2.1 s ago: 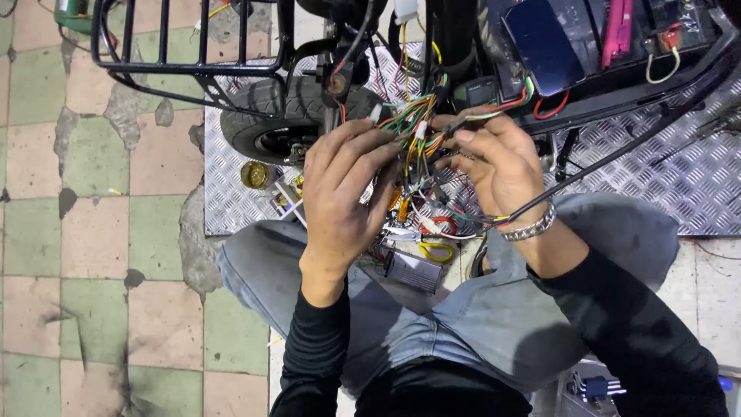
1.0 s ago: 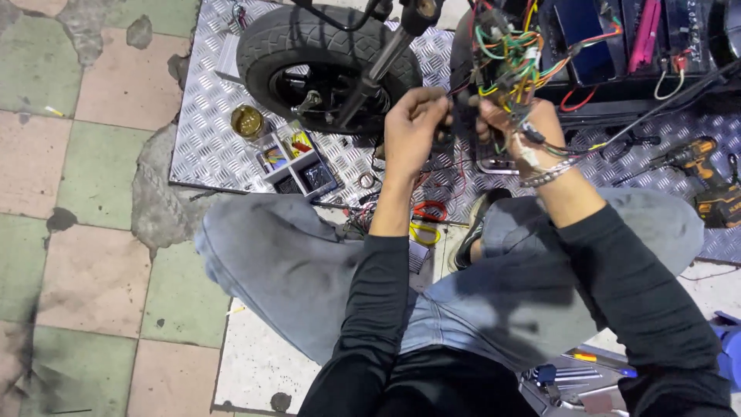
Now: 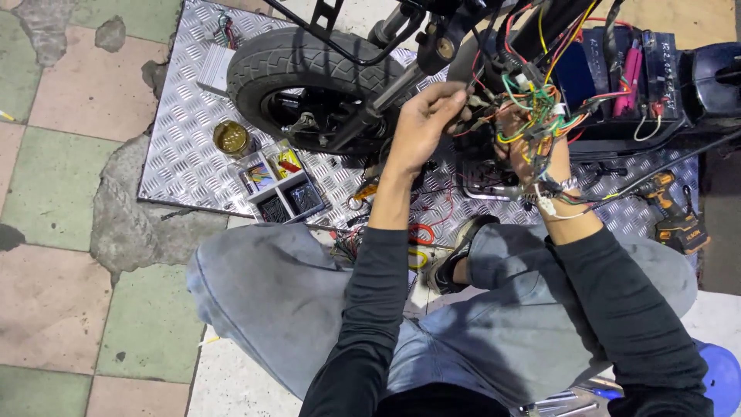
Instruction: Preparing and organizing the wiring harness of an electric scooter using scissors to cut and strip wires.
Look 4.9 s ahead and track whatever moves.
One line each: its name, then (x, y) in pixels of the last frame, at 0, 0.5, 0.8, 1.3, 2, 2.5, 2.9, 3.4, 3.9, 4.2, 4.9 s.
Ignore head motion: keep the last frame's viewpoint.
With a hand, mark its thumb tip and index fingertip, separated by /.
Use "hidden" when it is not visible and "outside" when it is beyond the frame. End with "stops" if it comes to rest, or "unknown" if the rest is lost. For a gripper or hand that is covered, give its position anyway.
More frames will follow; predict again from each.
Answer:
multicolored wiring harness: (535, 111) (546, 111) (569, 111) (557, 114) (568, 106) (545, 125) (552, 126) (542, 128) (552, 124) stops
black plastic housing with amber lights: (461, 137) (432, 183) (429, 207) (395, 187) (388, 228) (350, 205) (370, 205) stops
long thin green wire: hidden (515, 193) (510, 197) (493, 200) (489, 182) (471, 193) (468, 182) (460, 150) (451, 164) (517, 140) (547, 92)
left hand: (464, 96)/(467, 85) (470, 117)/(470, 109) (467, 119)/(470, 116) (465, 140)/(468, 134) (469, 174)/(468, 170) (390, 160)/(379, 155) (459, 97)/(468, 92) (427, 53)/(441, 56) (450, 147)/(457, 132) (508, 130)/(508, 109) (669, 0)/(642, 5)
right hand: (509, 108)/(512, 97) (491, 106)/(488, 107) (528, 137)/(529, 120) (499, 140)/(496, 136) (536, 102)/(527, 103) (489, 108)/(497, 104) (487, 110)/(493, 112) (501, 136)/(505, 130) (547, 242)/(553, 227) (577, 209)/(592, 187) (548, 241)/(569, 209)

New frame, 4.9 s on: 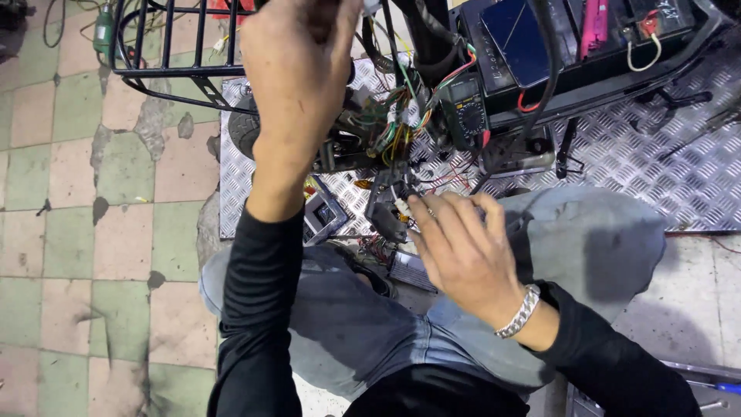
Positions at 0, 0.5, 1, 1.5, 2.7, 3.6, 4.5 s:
multicolored wiring harness: (396, 116) (416, 110) (371, 119) (379, 114) (391, 111) (387, 97) (381, 97)
long thin green wire: (316, 107) (338, 70) (298, 199) (327, 205) (303, 179) (314, 182) (291, 167)
left hand: outside/(341, 8) (416, 118)/(414, 71) (377, 154)/(385, 152) (379, 149)/(392, 139) (365, 107)/(359, 95) (370, 97)/(364, 98) (356, 84)/(353, 97)
right hand: (413, 228)/(413, 195) (408, 252)/(395, 231) (423, 94)/(417, 110) (380, 118)/(392, 99) (405, 129)/(409, 106) (379, 127)/(386, 110) (370, 137)/(387, 118)

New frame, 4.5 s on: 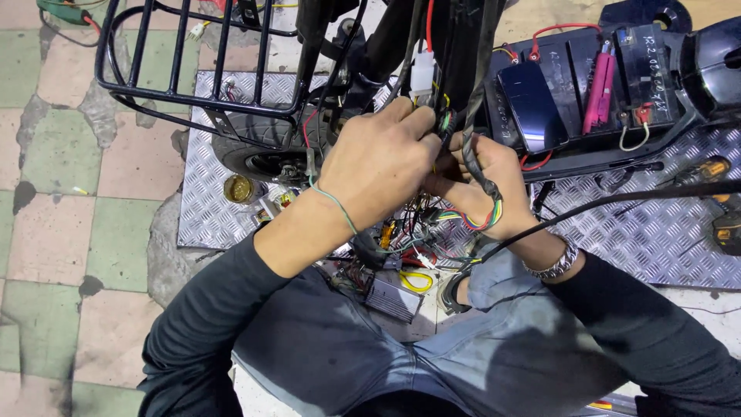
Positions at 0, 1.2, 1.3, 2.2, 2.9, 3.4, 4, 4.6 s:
multicolored wiring harness: (442, 145) (444, 164) (440, 163) (426, 161) (420, 176) (425, 171) (412, 189) (412, 186)
long thin green wire: (342, 211) (369, 220) (350, 259) (316, 266) (326, 273) (317, 279) (304, 267) (333, 259)
left hand: (432, 136)/(422, 147) (422, 130)/(423, 133) (414, 118)/(413, 124) (427, 175)/(410, 171) (415, 167)/(414, 150) (413, 184)/(410, 176) (376, 176)/(386, 170) (296, 219)/(283, 218)
right hand: (420, 182)/(442, 165) (425, 182)/(436, 156) (448, 166)/(449, 156) (444, 163)/(431, 143) (457, 178)/(479, 176) (461, 161)/(471, 136) (456, 169)/(478, 153) (457, 181)/(480, 155)

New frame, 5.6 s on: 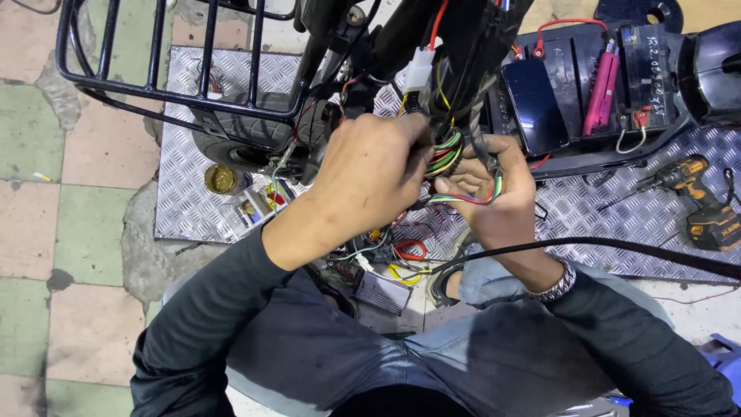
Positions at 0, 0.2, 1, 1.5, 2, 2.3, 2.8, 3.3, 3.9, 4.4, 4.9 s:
multicolored wiring harness: (440, 160) (433, 158) (426, 160) (427, 154) (422, 158) (415, 160) (410, 168) (423, 161) (422, 154) (430, 149) (450, 158)
long thin green wire: (347, 255) (347, 255) (347, 255) (347, 255) (347, 255) (347, 255) (347, 255) (303, 174) (321, 231) (327, 228) (344, 227)
left hand: (414, 159)/(416, 155) (407, 152)/(415, 149) (394, 161)/(410, 140) (402, 159)/(399, 132) (381, 159)/(393, 123) (379, 154)/(390, 119) (293, 148)/(291, 131) (302, 184)/(306, 172) (318, 211)/(324, 190) (322, 224)/(323, 211) (336, 233)/(338, 216)
right hand: (443, 180)/(474, 146) (443, 185)/(463, 124) (474, 158)/(451, 147) (464, 149)/(464, 140) (469, 152)/(462, 138) (471, 155)/(459, 144) (462, 162)/(468, 148) (471, 153)/(477, 140) (472, 148)/(476, 138) (474, 139)/(477, 128) (521, 155)/(529, 160)

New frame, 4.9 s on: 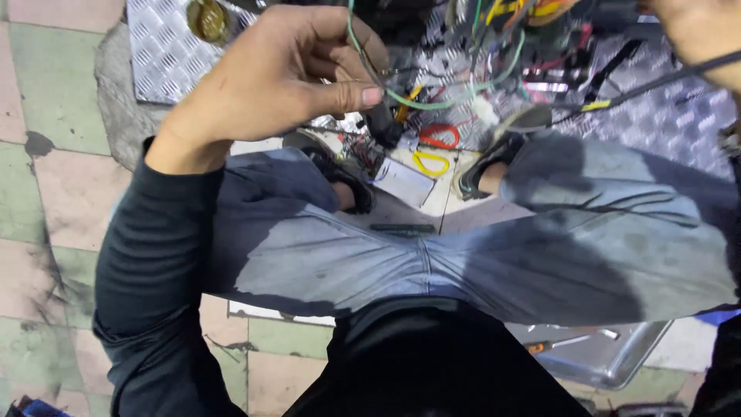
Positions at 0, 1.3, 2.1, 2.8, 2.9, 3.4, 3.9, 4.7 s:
multicolored wiring harness: (515, 14) outside stops
red and yellow handled scissors: (431, 148) (422, 151) (420, 148) (414, 157) (415, 157) (431, 169) (409, 207) (408, 184)
long thin green wire: (388, 93) (363, 47) stops
left hand: (375, 102)/(379, 73) (328, 123)/(323, 97) (383, 123)/(365, 138) (350, 116)/(346, 130) (350, 119)/(353, 133) (364, 131)/(360, 132) (331, 147)/(334, 135) (322, 163)/(323, 156)
right hand: (631, 6)/(636, 17) (436, 154)/(439, 141) (406, 138)/(413, 143) (424, 161)/(424, 140) (425, 166)/(424, 139) (446, 182)/(433, 151) (404, 218)/(404, 187) (398, 183)/(388, 180)

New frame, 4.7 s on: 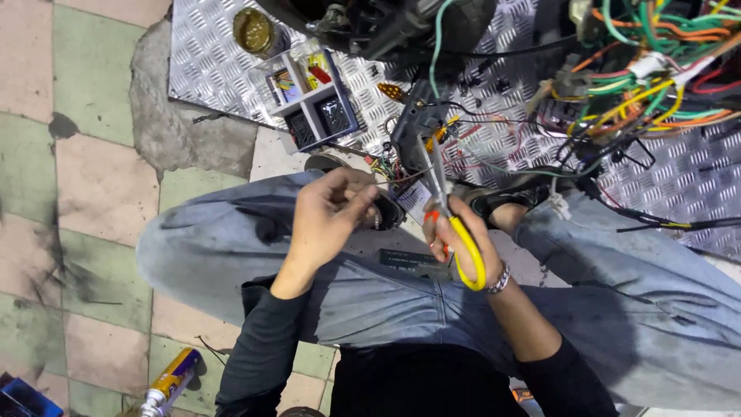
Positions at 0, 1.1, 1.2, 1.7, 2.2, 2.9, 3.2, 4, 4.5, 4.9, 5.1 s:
red and yellow handled scissors: (449, 220) (429, 228) (428, 228) (431, 237) (436, 234) (517, 197) (598, 191) (488, 226) (496, 219) (481, 225) (481, 226)
long thin green wire: (457, 139) (457, 139) (457, 139) (457, 139) (457, 139) (457, 139) (457, 139) (457, 139) (491, 154) (504, 139) (508, 134)
left hand: (371, 193)/(373, 184) (420, 199)/(414, 197) (419, 198)/(414, 196) (411, 194)/(406, 189) (372, 165)/(373, 167) (425, 235)/(408, 247) (436, 248)/(421, 257) (492, 209)/(482, 193) (448, 165)/(445, 158) (444, 153)/(445, 145) (453, 163)/(456, 153)
right hand: (441, 220)/(428, 213) (414, 248)/(415, 211) (413, 249)/(414, 213) (421, 252)/(419, 217) (425, 238)/(427, 220) (523, 172)/(502, 157) (598, 160)/(606, 153) (470, 216)/(504, 178) (476, 216)/(500, 191) (463, 231)/(479, 205) (459, 226)/(476, 193)

